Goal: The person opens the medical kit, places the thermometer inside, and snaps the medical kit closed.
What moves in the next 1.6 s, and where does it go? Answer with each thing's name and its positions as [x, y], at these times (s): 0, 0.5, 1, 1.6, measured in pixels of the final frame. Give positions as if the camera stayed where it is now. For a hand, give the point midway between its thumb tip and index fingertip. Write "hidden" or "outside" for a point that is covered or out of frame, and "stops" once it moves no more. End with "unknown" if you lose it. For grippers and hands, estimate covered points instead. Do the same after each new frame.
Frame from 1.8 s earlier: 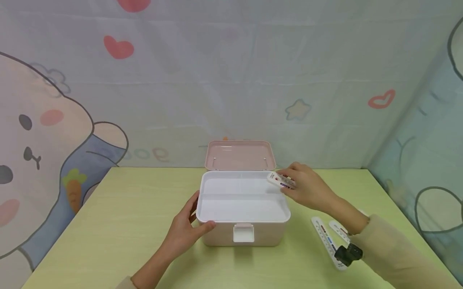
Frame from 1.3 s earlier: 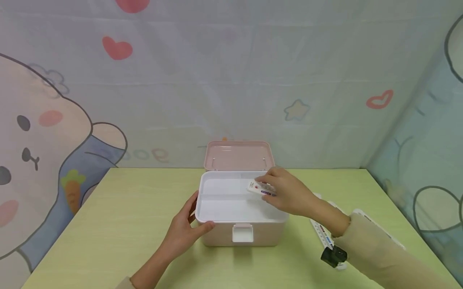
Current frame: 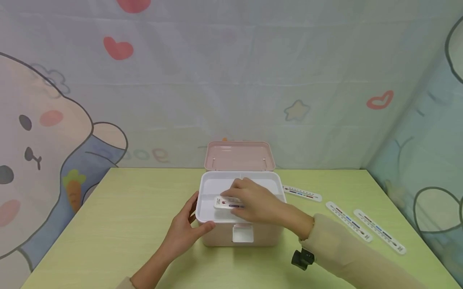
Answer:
white thermometer case: hidden [227, 205] [224, 208] [223, 217]

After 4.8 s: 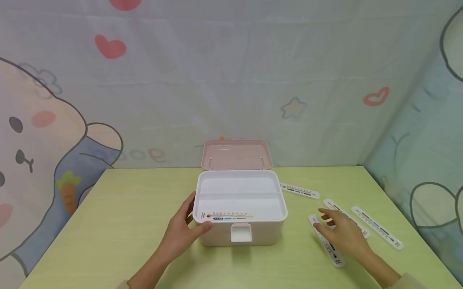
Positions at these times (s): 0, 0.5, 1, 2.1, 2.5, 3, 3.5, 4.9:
white thermometer case: [326, 241] [326, 241] [325, 236] [323, 234] [321, 224] [321, 209] [318, 196] [276, 177]
right hand: [309, 212] [311, 220] [311, 225] [311, 226] [311, 219] [311, 206] [308, 193] [269, 177]

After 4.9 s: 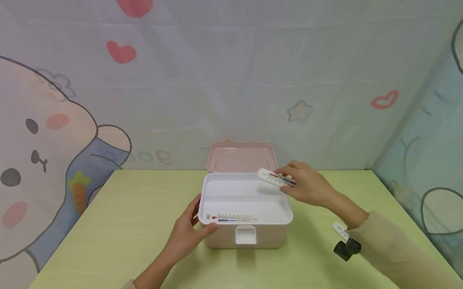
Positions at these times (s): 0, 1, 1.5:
white thermometer case: [281, 180] [249, 191] [241, 195]
right hand: [274, 179] [245, 190] [237, 193]

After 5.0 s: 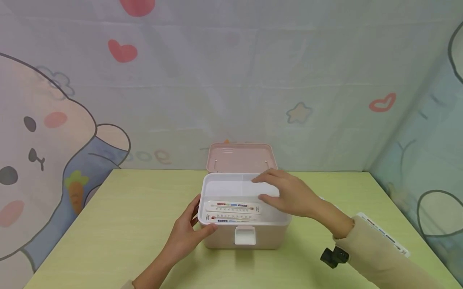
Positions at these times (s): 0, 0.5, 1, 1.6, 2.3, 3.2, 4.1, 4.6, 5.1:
white thermometer case: hidden [355, 245] [355, 245] [355, 245] [355, 245] [355, 245] [351, 241] [350, 237] [349, 227]
right hand: [254, 187] [285, 176] [306, 179] [322, 192] [334, 211] [336, 231] [338, 235] [338, 232] [336, 223]

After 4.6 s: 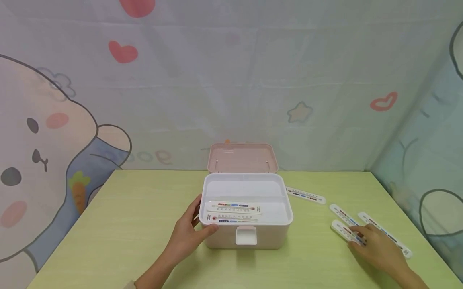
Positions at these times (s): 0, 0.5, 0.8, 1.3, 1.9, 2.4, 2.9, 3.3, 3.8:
white thermometer case: [352, 237] [350, 227] [347, 219] [339, 206] [325, 193] [311, 186] [298, 184] [288, 186] [272, 190]
right hand: [340, 231] [338, 223] [333, 216] [326, 202] [313, 191] [301, 185] [288, 184] [280, 184] [267, 189]

